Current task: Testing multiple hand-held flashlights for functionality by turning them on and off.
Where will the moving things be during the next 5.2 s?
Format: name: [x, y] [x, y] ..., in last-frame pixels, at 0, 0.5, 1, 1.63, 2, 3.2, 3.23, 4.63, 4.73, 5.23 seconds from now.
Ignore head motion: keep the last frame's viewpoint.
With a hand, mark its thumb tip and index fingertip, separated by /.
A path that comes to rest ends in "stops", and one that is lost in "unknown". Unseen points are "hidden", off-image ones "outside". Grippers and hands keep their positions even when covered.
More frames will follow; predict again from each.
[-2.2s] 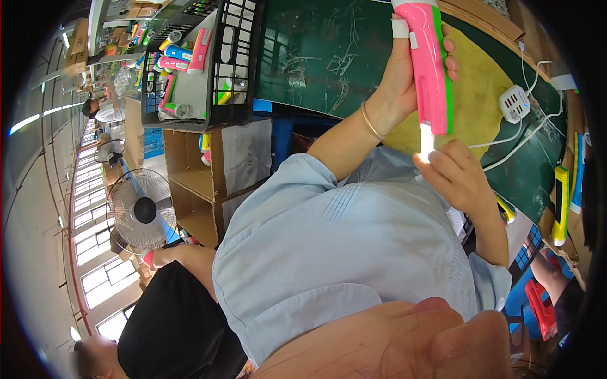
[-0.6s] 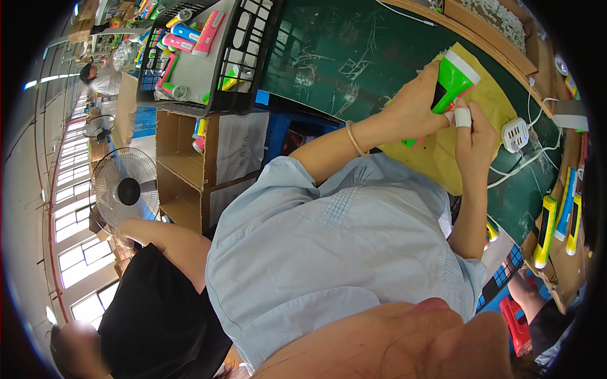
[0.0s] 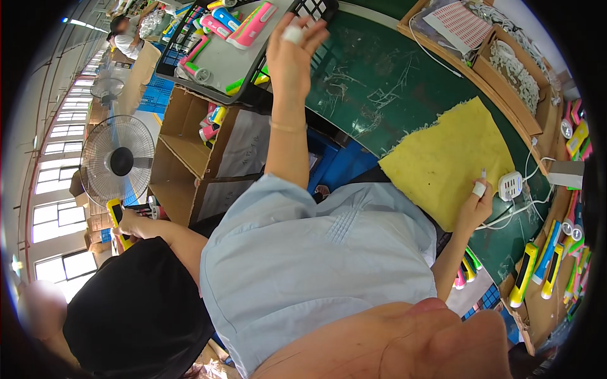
blue and green flashlight: hidden hidden outside outside outside [507, 199] [506, 197] [463, 144] [467, 119] [476, 150]
white charging cable: [484, 175] [463, 180] [458, 193] [464, 176] [463, 180] hidden hidden [499, 176] [499, 182] [473, 188]
left hand: [297, 43]/[299, 30] [223, 188]/[217, 187] [123, 245]/[118, 241] [374, 181]/[380, 181] outside [495, 155]/[506, 139] [493, 150]/[505, 135] [476, 151]/[471, 138] [478, 138]/[462, 98] [479, 143]/[487, 153]
right hand: [482, 182]/[476, 181] [464, 186]/[466, 187] [455, 195]/[460, 197] [463, 181]/[466, 184] [461, 186]/[465, 188] [494, 201]/[489, 185] [495, 198]/[496, 188] [498, 183]/[495, 166] [496, 189]/[494, 173] [476, 197]/[480, 191]

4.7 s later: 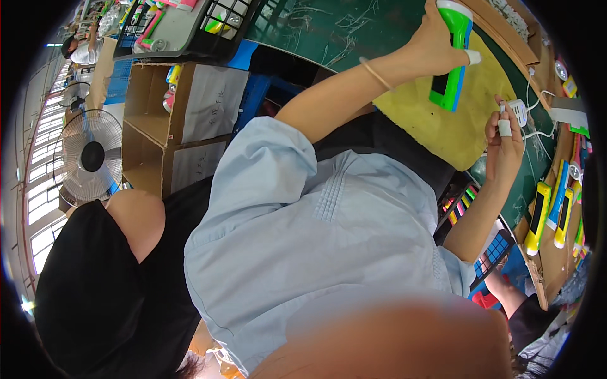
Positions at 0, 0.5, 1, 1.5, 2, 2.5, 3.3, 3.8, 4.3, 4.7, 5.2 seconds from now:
blue and green flashlight: [452, 57] [468, 89] [464, 83] [464, 75] [450, 86] [475, 112] [486, 107] [479, 95] [455, 56] [461, 99] outside
white charging cable: [503, 107] [476, 112] [471, 116] [490, 154] [480, 154] [483, 157] [494, 122] [481, 111] [506, 124] [487, 73] [478, 111]
left hand: [472, 55]/[445, 14] [475, 60]/[485, 73] [482, 60]/[483, 69] [444, 23]/[480, 57] [416, 40]/[475, 67] [467, 65]/[480, 84] [478, 136]/[481, 91] [472, 123]/[469, 72] [451, 85]/[443, 37] [446, 119]/[450, 90] outside
right hand: [502, 115]/[495, 98] [481, 121]/[484, 115] [470, 133]/[474, 124] [438, 157]/[446, 146] [418, 125]/[457, 119] [453, 129]/[456, 128] [495, 134]/[487, 134] [482, 121]/[481, 126] [502, 125]/[498, 111] [486, 87]/[478, 76] [472, 120]/[464, 112]

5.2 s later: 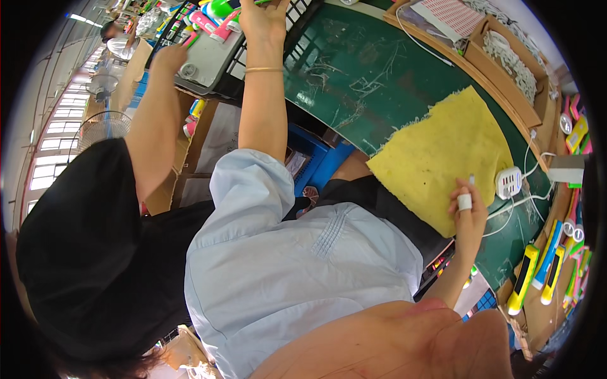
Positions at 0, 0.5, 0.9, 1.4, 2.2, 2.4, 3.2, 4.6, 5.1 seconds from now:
blue and green flashlight: [230, 6] [87, 200] [87, 200] [87, 200] [87, 200] [87, 200] hidden hidden hidden
green and yellow flashlight: hidden outside [443, 87] [449, 167] [452, 171] [447, 181] hidden hidden [452, 306]
pink and green flashlight: hidden hidden hidden hidden hidden hidden hidden [488, 188] [457, 156]
white charging cable: [471, 180] [471, 186] [468, 166] [460, 185] [482, 191] [492, 182] [498, 227] hidden [468, 190]
left hand: outside outside [419, 27]/[440, 31] [461, 166]/[471, 156] [472, 152]/[478, 165] [468, 175]/[469, 177] [433, 296]/[441, 299] [439, 185]/[450, 166] [475, 144]/[475, 149]
right hand: [464, 189]/[458, 180] [460, 196]/[457, 188] [499, 181]/[457, 160] [439, 195]/[451, 180] [478, 200]/[471, 191] [488, 195]/[480, 182] [489, 244]/[485, 232] [469, 189]/[466, 178] [457, 200]/[454, 186]

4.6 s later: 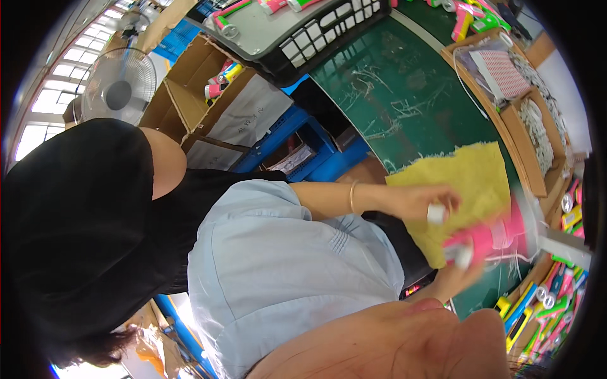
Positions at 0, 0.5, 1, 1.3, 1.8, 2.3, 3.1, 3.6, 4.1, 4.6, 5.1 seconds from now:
pink and green flashlight: [488, 237] [471, 201] [487, 180] [490, 167] [478, 196] [474, 199] [470, 206] [466, 212] [471, 212] [462, 225] [459, 228]
white charging cable: hidden [466, 232] [480, 252] [480, 249] [473, 217] [466, 265] [475, 244] [474, 222] [468, 221] [492, 204] [489, 209]
left hand: [446, 221]/[460, 206] [488, 195]/[485, 199] [501, 186]/[503, 172] [499, 181]/[500, 134] [499, 199]/[494, 197] [474, 143]/[492, 175] [475, 212]/[488, 188] [464, 235]/[476, 200] [463, 223]/[476, 186] [447, 236]/[467, 211] [443, 239]/[460, 216]
right hand: [473, 233]/[471, 222] [455, 238]/[455, 225] [478, 256]/[483, 242] [480, 255]/[480, 243] [480, 231]/[485, 221] [416, 249]/[433, 238] [472, 249]/[469, 243] [473, 229]/[475, 232] [470, 226]/[469, 229] [492, 215]/[485, 210] [494, 213]/[484, 216]

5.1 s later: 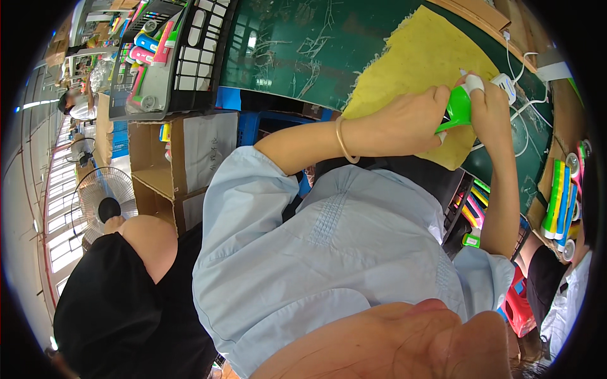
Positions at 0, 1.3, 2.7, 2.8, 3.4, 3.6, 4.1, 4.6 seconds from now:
pink and green flashlight: [446, 114] [562, 132] hidden hidden hidden hidden hidden hidden
green flashlight with pink back: hidden hidden [446, 79] [447, 79] [450, 104] [449, 110] [439, 131] [436, 100]
white charging cable: [463, 73] [567, 146] [479, 150] [480, 150] [496, 60] [473, 52] [460, 67] [489, 84]
white USB charging hub: [506, 89] [522, 120] [506, 95] stops
left hand: [440, 136]/[439, 102] outside [456, 51]/[469, 67] [458, 49]/[473, 69] [468, 122]/[456, 86] [456, 130]/[449, 94] [455, 154]/[459, 131] [466, 104]/[464, 90]
right hand: [470, 73]/[465, 84] [568, 139]/[564, 130] [447, 131]/[447, 115] [446, 131]/[447, 115] [500, 77]/[484, 64] [473, 71]/[468, 68] [471, 90]/[460, 91] [486, 93]/[478, 87]

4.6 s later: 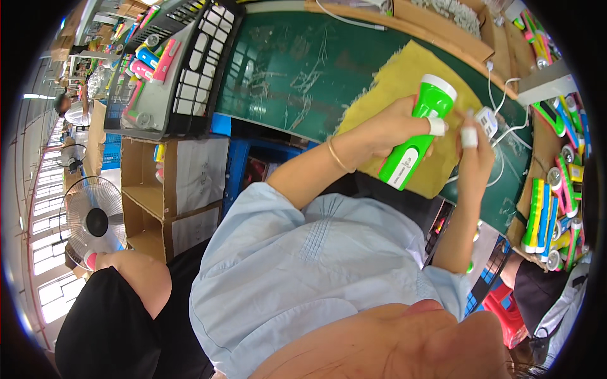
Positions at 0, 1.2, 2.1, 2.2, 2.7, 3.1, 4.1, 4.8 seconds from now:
green flashlight with pink back: [417, 135] [423, 90] [404, 113] [405, 111] [408, 117] [416, 124] [410, 142] [413, 113]
white charging cable: [469, 116] [446, 125] [428, 153] [425, 150] [445, 150] [436, 124] [468, 93] [451, 117]
left hand: [445, 138]/[444, 124] [422, 65]/[433, 67] [373, 83]/[427, 88] [387, 79]/[428, 85] [422, 113]/[418, 93] [431, 145]/[423, 101] [428, 155]/[428, 137] [413, 87]/[418, 77]
right hand: [466, 125]/[458, 120] [450, 135]/[450, 128] [393, 153]/[424, 134] [399, 147]/[421, 137] [446, 162]/[442, 157] [440, 134]/[442, 135] [469, 114]/[459, 94] [416, 143]/[436, 127]

